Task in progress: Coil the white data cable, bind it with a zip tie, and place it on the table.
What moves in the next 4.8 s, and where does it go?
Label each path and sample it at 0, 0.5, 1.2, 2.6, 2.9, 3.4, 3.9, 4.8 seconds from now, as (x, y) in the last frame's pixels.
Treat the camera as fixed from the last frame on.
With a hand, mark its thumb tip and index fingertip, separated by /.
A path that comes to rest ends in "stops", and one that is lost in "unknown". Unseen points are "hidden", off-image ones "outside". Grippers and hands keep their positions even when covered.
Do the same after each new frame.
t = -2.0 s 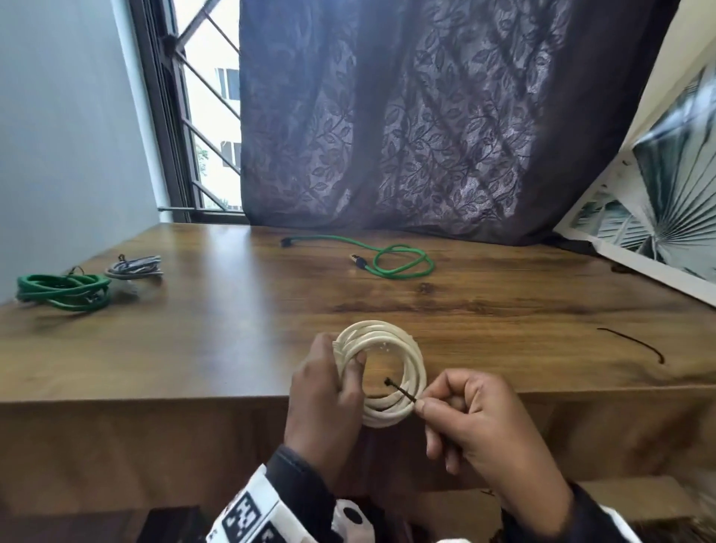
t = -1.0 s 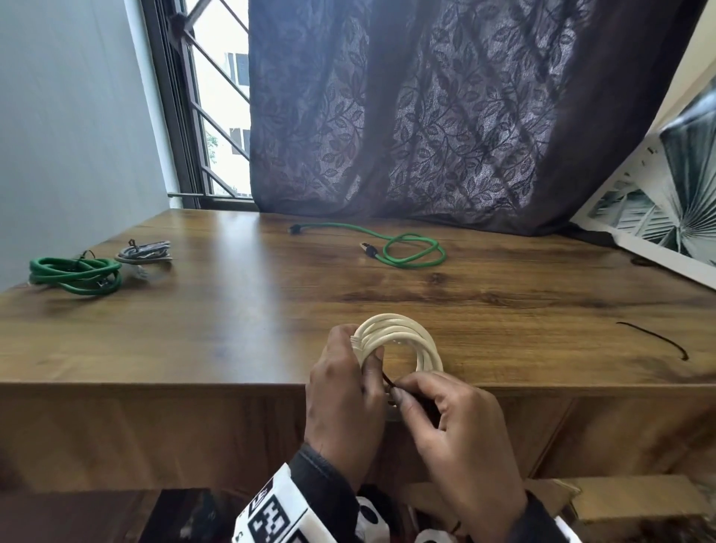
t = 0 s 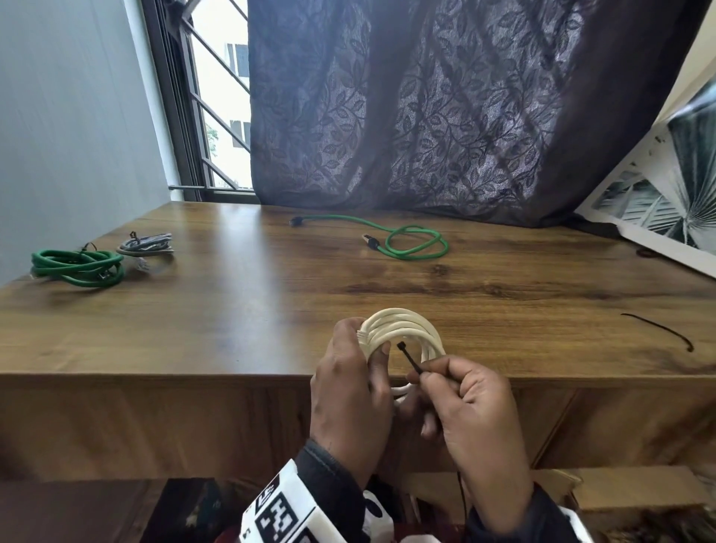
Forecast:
coiled white data cable: (401, 352) (420, 343) (439, 367) (420, 374) (420, 375) (393, 349) (389, 345) (383, 341)
black zip tie: (413, 362) (418, 397) (432, 417) (438, 446) (446, 446) (437, 415) (434, 419) (370, 383)
left hand: (389, 339)/(380, 326) (412, 358)/(399, 323) (426, 396)/(405, 331) (409, 375)/(412, 354) (407, 364)/(406, 351) (375, 320)/(376, 315) (371, 319)/(375, 310) (368, 315)/(369, 308)
right hand: (418, 374)/(405, 390) (411, 357)/(394, 367) (413, 391)/(396, 367) (412, 403)/(394, 429) (416, 409)/(418, 440) (443, 435)/(429, 469) (466, 480)/(430, 447) (388, 412)/(368, 427)

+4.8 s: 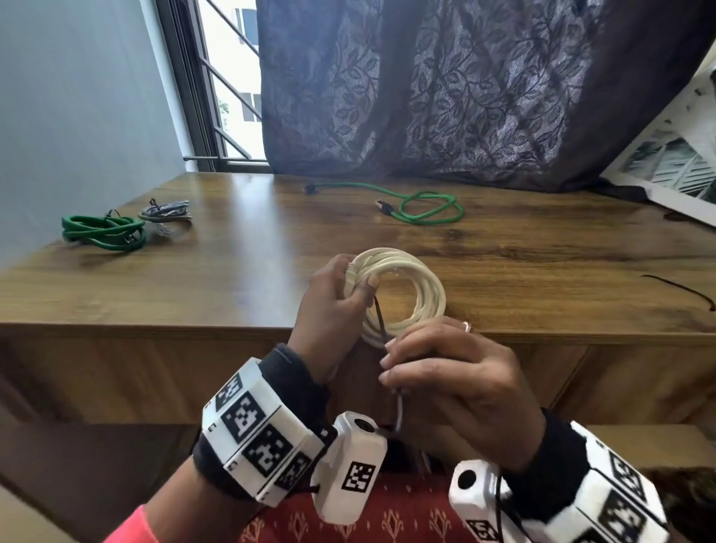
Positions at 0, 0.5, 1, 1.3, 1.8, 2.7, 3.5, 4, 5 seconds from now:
coiled white data cable: (396, 296) (402, 303) (409, 312) (405, 310) (402, 308) (403, 307) (423, 327) (419, 331) (425, 341)
black zip tie: (384, 333) (417, 358) (429, 365) (418, 361) (422, 342) (452, 354) (449, 360) (444, 336) (442, 325)
left hand: (382, 270)/(383, 265) (382, 277)/(387, 274) (400, 284)/(393, 288) (394, 282)/(394, 279) (390, 279)/(390, 281) (389, 276)/(383, 293) (406, 297)/(409, 275) (406, 305)/(415, 278) (404, 322)/(423, 277)
right hand: (401, 356)/(381, 371) (447, 376)/(432, 369) (463, 351)/(439, 354) (486, 351)/(434, 327) (503, 382)/(458, 364) (562, 456)/(526, 409) (513, 381)/(480, 338) (422, 305)/(436, 303) (416, 299)/(423, 297)

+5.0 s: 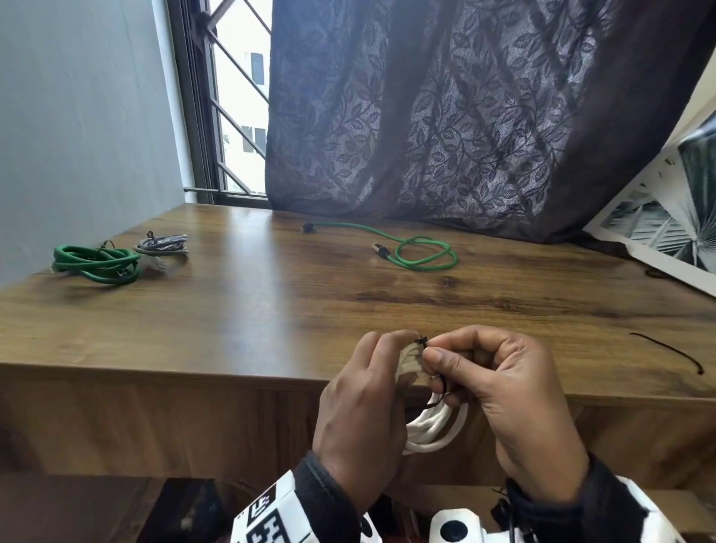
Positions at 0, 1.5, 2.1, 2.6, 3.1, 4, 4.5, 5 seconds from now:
coiled white data cable: (425, 403) (439, 430) (425, 416) (429, 435) (398, 460) (397, 446) (411, 450) (448, 464)
black zip tie: (443, 387) (441, 341) (423, 334) (462, 286) (372, 377) (415, 369) (429, 351) (451, 346)
left hand: (404, 381)/(424, 335) (443, 388)/(436, 361) (429, 388)/(414, 344) (445, 390)/(437, 366) (398, 388)/(392, 372) (395, 415)/(396, 365) (413, 413)/(413, 377) (446, 417)/(442, 386)
right hand: (418, 358)/(425, 358) (441, 286)/(436, 301) (431, 283)/(425, 296) (447, 280)/(446, 301) (388, 365)/(366, 372) (464, 383)/(451, 385) (460, 385)/(448, 362) (465, 300)/(481, 310)

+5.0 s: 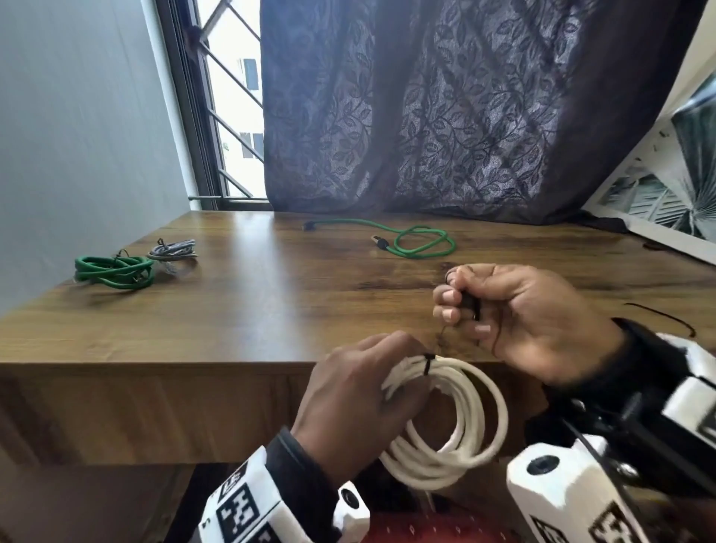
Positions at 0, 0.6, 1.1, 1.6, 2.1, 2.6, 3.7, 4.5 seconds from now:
coiled white data cable: (442, 422) (388, 385) (411, 409) (411, 405) (422, 410) (425, 409) (407, 399) (393, 377)
black zip tie: (441, 319) (409, 303) (402, 297) (407, 292) (413, 298) (415, 305) (399, 303) (386, 325)
left hand: (438, 381)/(434, 355) (390, 345)/(381, 318) (414, 370)/(407, 345) (412, 367)/(406, 341) (422, 372)/(417, 352) (426, 371)/(418, 355) (406, 361)/(400, 341) (390, 338)/(384, 325)
right hand: (452, 276)/(464, 283) (444, 297)/(424, 296) (420, 300)/(417, 302) (430, 293)/(422, 300) (436, 300)/(431, 311) (445, 310)/(429, 319) (421, 326)/(401, 304) (438, 284)/(434, 366)

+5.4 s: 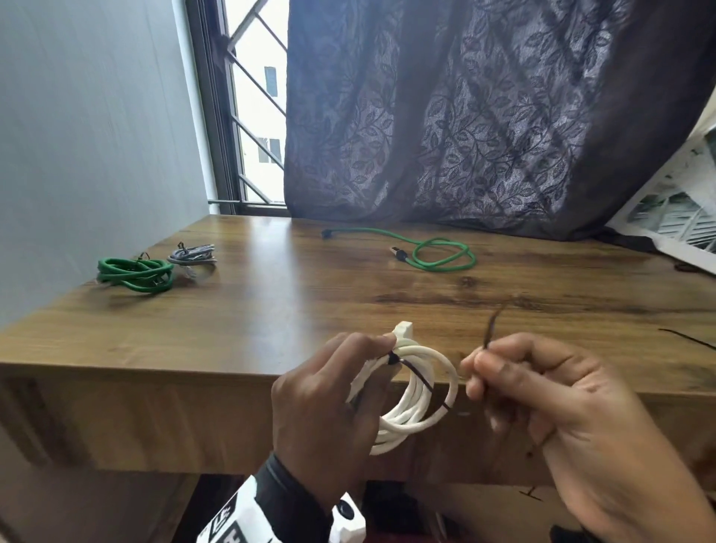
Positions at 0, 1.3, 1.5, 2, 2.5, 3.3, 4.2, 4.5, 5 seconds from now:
coiled white data cable: (407, 394) (415, 369) (415, 371) (423, 377) (433, 392) (354, 376) (361, 381) (370, 380) (374, 390)
black zip tie: (447, 406) (441, 420) (439, 419) (433, 399) (454, 417) (384, 334) (387, 341) (404, 371) (387, 346)
left hand: (398, 360)/(397, 345) (404, 358)/(407, 359) (405, 359)/(405, 358) (416, 364)/(414, 363) (420, 369)/(419, 371) (351, 345)/(334, 331) (361, 349)/(343, 329) (375, 351)/(356, 338) (382, 350)/(364, 339)
right hand: (495, 397)/(462, 376) (431, 407)/(445, 419) (431, 401)/(434, 410) (436, 400)/(440, 386) (434, 367)/(423, 354) (439, 312)/(463, 208) (412, 354)/(396, 320) (378, 365)/(393, 372) (377, 358)/(374, 345)

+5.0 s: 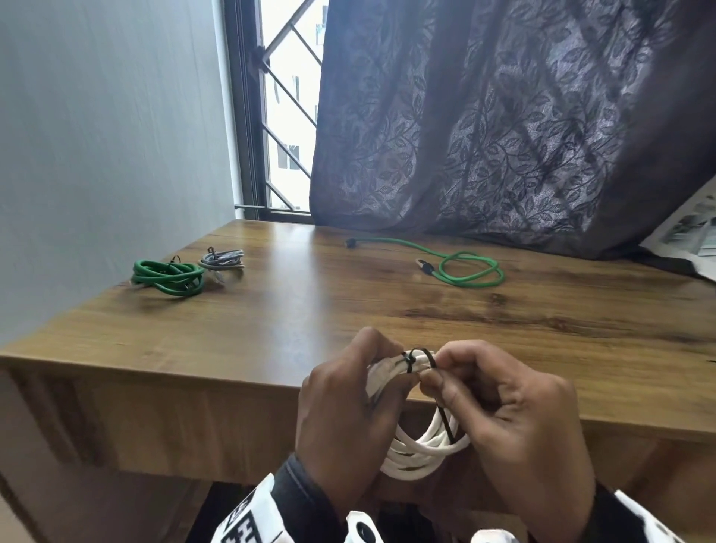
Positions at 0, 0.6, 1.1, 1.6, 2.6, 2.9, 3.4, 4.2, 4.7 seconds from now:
coiled white data cable: (417, 414) (427, 414) (426, 405) (418, 399) (424, 399) (419, 404) (474, 438) (481, 453) (463, 439)
black zip tie: (434, 369) (434, 321) (485, 357) (473, 368) (440, 384) (432, 388) (462, 455) (467, 373) (465, 376)
left hand: (427, 373)/(406, 359) (429, 380)/(409, 363) (425, 383)/(414, 373) (416, 377)/(403, 367) (443, 373)/(433, 344) (444, 379)/(424, 355) (472, 406)/(477, 371) (485, 428)/(465, 402) (462, 406)/(455, 359)
right hand: (421, 381)/(421, 368) (437, 325)/(439, 327) (490, 298)/(485, 310) (548, 295)/(537, 232) (442, 397)/(438, 431) (422, 430)/(413, 392) (479, 356)/(448, 361) (468, 365)/(453, 357) (506, 381)/(497, 379)

